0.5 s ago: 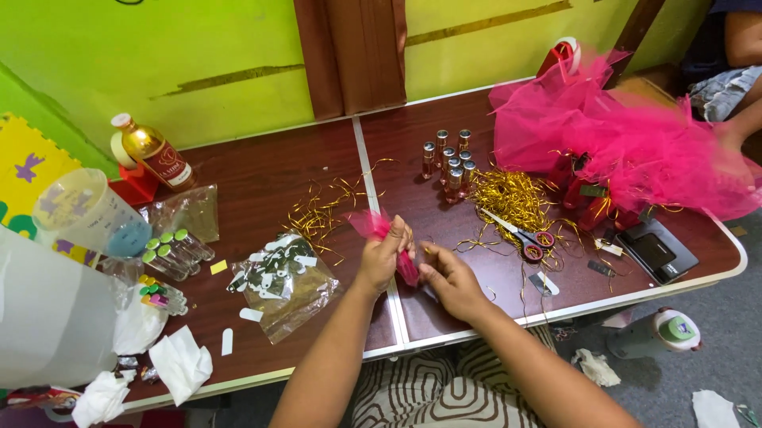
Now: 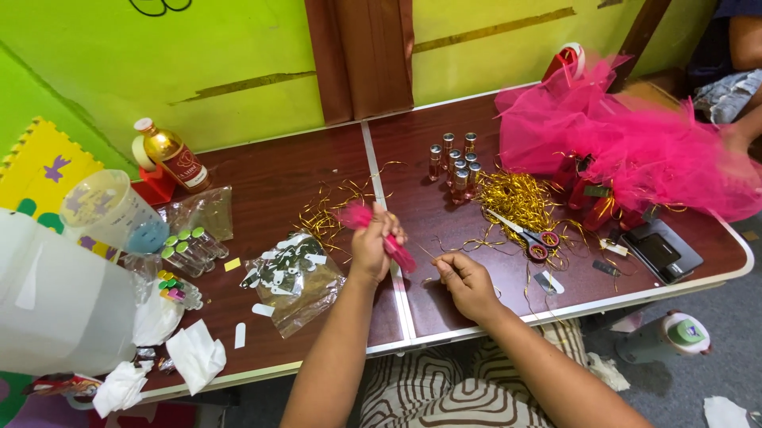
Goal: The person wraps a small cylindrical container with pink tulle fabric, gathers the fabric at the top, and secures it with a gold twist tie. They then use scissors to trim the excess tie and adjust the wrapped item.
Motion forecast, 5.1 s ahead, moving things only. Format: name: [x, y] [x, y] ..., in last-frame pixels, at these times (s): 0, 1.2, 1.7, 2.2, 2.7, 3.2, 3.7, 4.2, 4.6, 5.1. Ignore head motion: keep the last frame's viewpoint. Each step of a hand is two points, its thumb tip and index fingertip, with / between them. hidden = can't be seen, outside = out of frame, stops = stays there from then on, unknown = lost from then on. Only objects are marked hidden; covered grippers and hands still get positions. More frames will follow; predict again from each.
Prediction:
small bottle wrapped in pink tulle: [388, 244] [358, 231] [390, 243] [415, 254] [414, 251] [408, 249] [407, 247] [399, 244] stops
gold twist tie with small tag: [432, 257] [470, 246] [462, 263] [458, 245] [436, 252] [447, 276] [443, 270] [456, 256] [494, 242] [511, 237]
left hand: [372, 204]/[381, 240] [331, 200]/[349, 228] [379, 211]/[389, 244] [412, 223]/[419, 254] [414, 225]/[421, 256] [403, 219]/[411, 248] [401, 216]/[410, 245] [388, 211]/[398, 243] [382, 209]/[393, 241] [388, 212]/[398, 244]
right hand: [441, 262]/[432, 262] [492, 243]/[483, 238] [477, 252]/[473, 238] [466, 260]/[462, 241] [435, 271]/[431, 251] [454, 266]/[454, 273] [448, 266]/[443, 270] [472, 257]/[470, 264] [504, 239]/[499, 246] [518, 239]/[518, 236]

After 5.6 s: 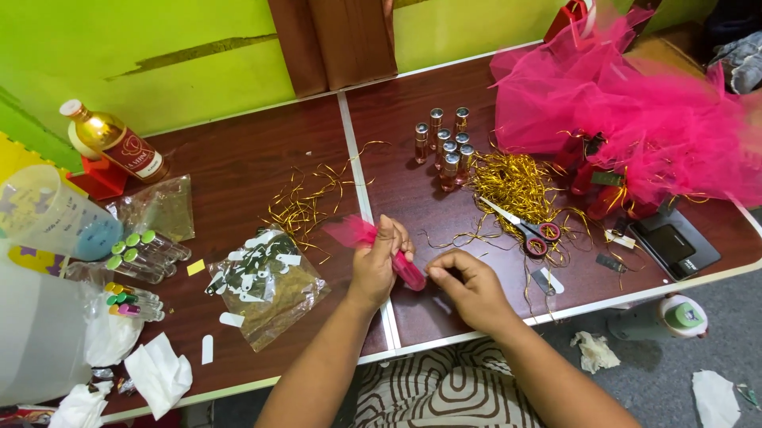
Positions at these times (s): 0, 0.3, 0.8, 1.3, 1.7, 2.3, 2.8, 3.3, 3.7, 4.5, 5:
small bottle wrapped in pink tulle: [393, 256] [408, 258] [428, 273] [423, 270] [410, 261] [412, 261] [414, 258] [413, 261] [413, 260] [418, 271] [423, 266]
gold twist tie with small tag: [429, 269] [438, 258] [455, 241] [438, 253] hidden hidden hidden hidden hidden hidden hidden
left hand: [383, 215]/[392, 253] [407, 227]/[416, 264] [426, 249]/[459, 237] [431, 255]/[449, 221] [428, 250]/[443, 217] [431, 249]/[434, 215] [436, 244]/[463, 238] [433, 249]/[450, 230] [437, 249]/[434, 221] [441, 257]/[460, 233] [445, 262]/[457, 232]
right hand: [431, 274]/[428, 273] [475, 248]/[476, 255] [459, 243]/[455, 243] [432, 257]/[429, 263] [426, 283]/[419, 268] [426, 283]/[416, 247] [426, 278]/[416, 252] [424, 275]/[423, 243] [426, 273]/[418, 261] [429, 266]/[419, 267] [436, 264]/[426, 261]

